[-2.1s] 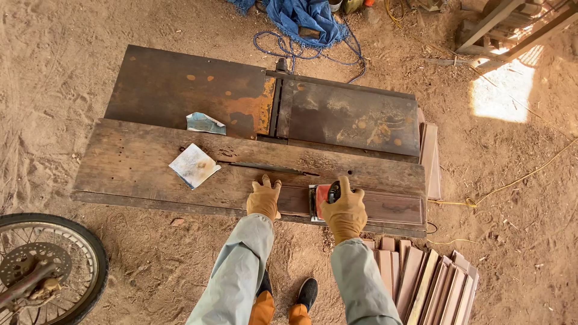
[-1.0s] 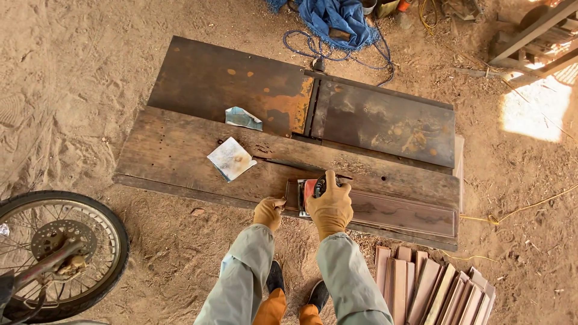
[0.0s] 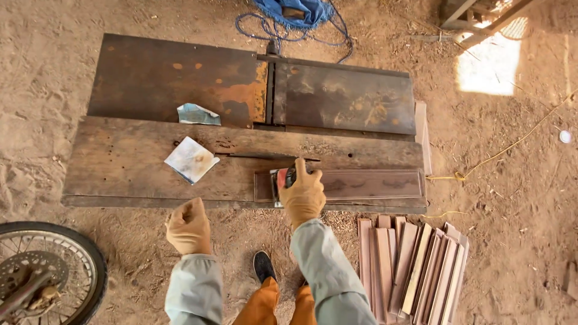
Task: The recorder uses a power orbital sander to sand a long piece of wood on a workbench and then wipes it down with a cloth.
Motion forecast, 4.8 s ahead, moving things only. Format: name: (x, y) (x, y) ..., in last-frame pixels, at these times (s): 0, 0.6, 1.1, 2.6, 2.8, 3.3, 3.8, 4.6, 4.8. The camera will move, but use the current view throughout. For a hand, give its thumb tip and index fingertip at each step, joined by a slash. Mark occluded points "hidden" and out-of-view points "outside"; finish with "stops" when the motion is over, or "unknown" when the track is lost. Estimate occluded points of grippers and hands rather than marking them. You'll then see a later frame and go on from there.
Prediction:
red and black power sander: (286, 185) (334, 189) (385, 191) (390, 196) (379, 197) (348, 197) (330, 196) (400, 194) (412, 194)
left hand: (192, 199)/(195, 207) (302, 215)/(294, 178) (299, 214)/(294, 181) (299, 218)/(294, 183) (297, 217)/(292, 182) (294, 217)/(290, 182) (295, 217)/(290, 183) stops
right hand: (279, 172)/(297, 162) (335, 184)/(346, 166) (387, 190)/(400, 170) (392, 195)/(405, 174) (381, 198)/(395, 178) (347, 191)/(358, 176) (328, 194)/(340, 176) (404, 194)/(419, 175) (414, 193)/(429, 177)

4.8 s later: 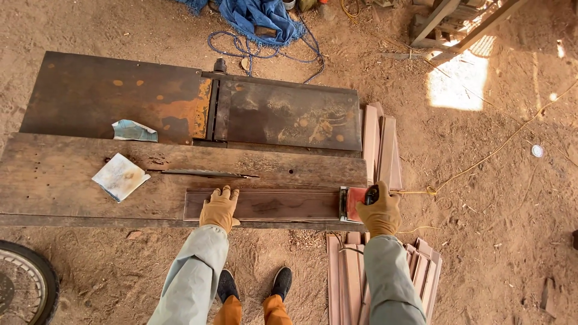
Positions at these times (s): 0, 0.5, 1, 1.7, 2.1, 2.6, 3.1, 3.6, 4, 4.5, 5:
red and black power sander: (358, 203) (344, 203) (295, 203) (243, 204) (223, 202) (234, 203) (316, 203) (354, 204) (342, 205) (298, 203) (254, 202)
left hand: (241, 225)/(237, 189) (239, 226)/(236, 187) (236, 226)/(233, 186) (220, 219)/(223, 181) (204, 216)/(199, 181) (196, 194)/(193, 180) (206, 221)/(191, 181) (208, 223)/(192, 184) (210, 225)/(194, 187) (208, 224)/(190, 186) (201, 217)/(191, 184)
right hand: (360, 203)/(375, 185) (345, 203)/(363, 181) (295, 204)/(309, 180) (242, 204)/(255, 182) (219, 198)/(234, 178) (226, 193)/(245, 184) (320, 202)/(335, 181) (357, 203)/(370, 189) (344, 204)/(359, 184) (301, 202)/(311, 183) (257, 200)/(266, 177)

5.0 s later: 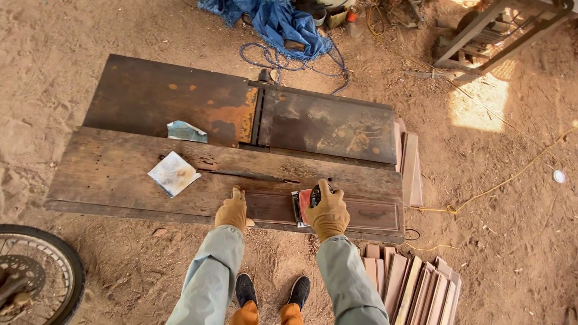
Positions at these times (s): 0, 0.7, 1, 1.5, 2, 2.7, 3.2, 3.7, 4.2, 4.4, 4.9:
red and black power sander: (308, 206) (273, 206) (293, 209) (333, 212) (300, 205) (373, 206) (398, 208) (365, 210) (311, 207) (289, 207) (275, 207)
left hand: (245, 218)/(237, 186) (252, 224)/(231, 187) (253, 223)/(231, 186) (250, 227)/(233, 189) (240, 217)/(236, 187) (249, 228)/(233, 193) (244, 231)/(230, 195) (248, 232)/(229, 196) (243, 227)/(226, 191) (233, 221)/(226, 188) (238, 226)/(225, 189)
right hand: (310, 204)/(319, 183) (268, 196)/(281, 187) (289, 203)/(301, 191) (334, 212)/(348, 191) (297, 191)/(309, 185) (373, 195)/(385, 187) (400, 208)/(414, 190) (368, 210)/(378, 190) (313, 204)/(322, 185) (288, 200)/(300, 184) (270, 196)/(285, 190)

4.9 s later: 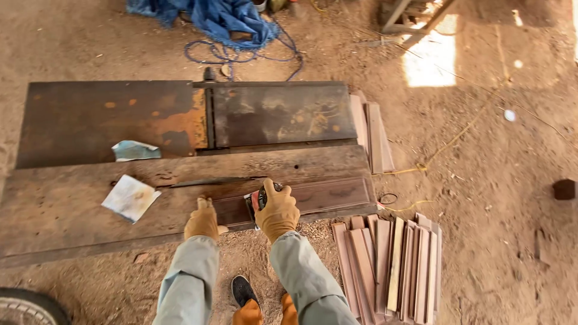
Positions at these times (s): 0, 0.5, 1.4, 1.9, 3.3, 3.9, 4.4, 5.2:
red and black power sander: (260, 205) (329, 200) (374, 192) (338, 199) (284, 207) (293, 205) (308, 205) (297, 204)
right hand: (253, 195)/(267, 186) (327, 193)/(340, 182) (376, 190)/(389, 174) (339, 199)/(351, 178) (279, 201)/(295, 187) (294, 202)/(303, 185) (309, 207)/(320, 186) (290, 193)/(303, 187)

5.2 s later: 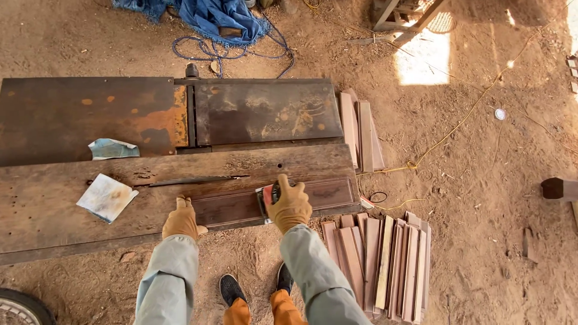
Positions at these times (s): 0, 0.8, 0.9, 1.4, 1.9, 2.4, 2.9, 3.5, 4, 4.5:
red and black power sander: (272, 200) (345, 187) (347, 187) (315, 195) (258, 202) (209, 205) (178, 209) (159, 216) (161, 218) (210, 208)
left hand: (207, 229)/(184, 196) (204, 233)/(183, 198) (205, 233)/(183, 196) (205, 232)/(181, 197) (201, 232)/(179, 196) (193, 227)/(175, 205) (186, 227)/(192, 220) (192, 226)/(197, 220) (185, 227)/(193, 222) (184, 230)/(168, 229)
right hand: (265, 188)/(279, 181) (348, 187)/(360, 165) (349, 188)/(361, 169) (317, 195)/(327, 170) (259, 202)/(269, 176) (210, 205)/(217, 181) (179, 209)/(186, 179) (159, 214)/(167, 186) (161, 217)/(168, 190) (210, 207)/(219, 179)

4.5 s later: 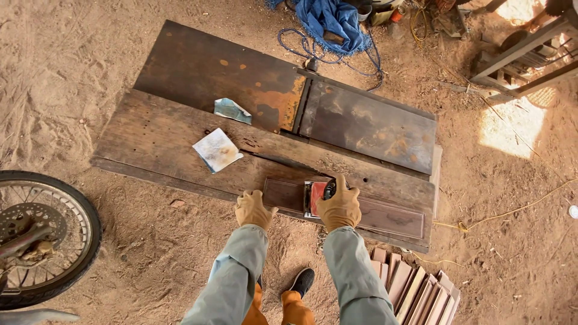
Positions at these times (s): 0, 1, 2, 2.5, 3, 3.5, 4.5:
red and black power sander: (320, 198) (406, 217) (412, 219) (365, 209) (330, 200) (378, 211) (411, 227)
left hand: (279, 207)/(261, 201) (310, 218)/(295, 192) (311, 220)/(295, 193) (307, 216)/(293, 189) stops
right hand: (321, 197)/(337, 176) (407, 217)/(425, 197) (414, 220)/(426, 202) (366, 211)/(379, 189) (331, 201)/(343, 178) (381, 213)/(398, 193) (413, 227)/(428, 214)

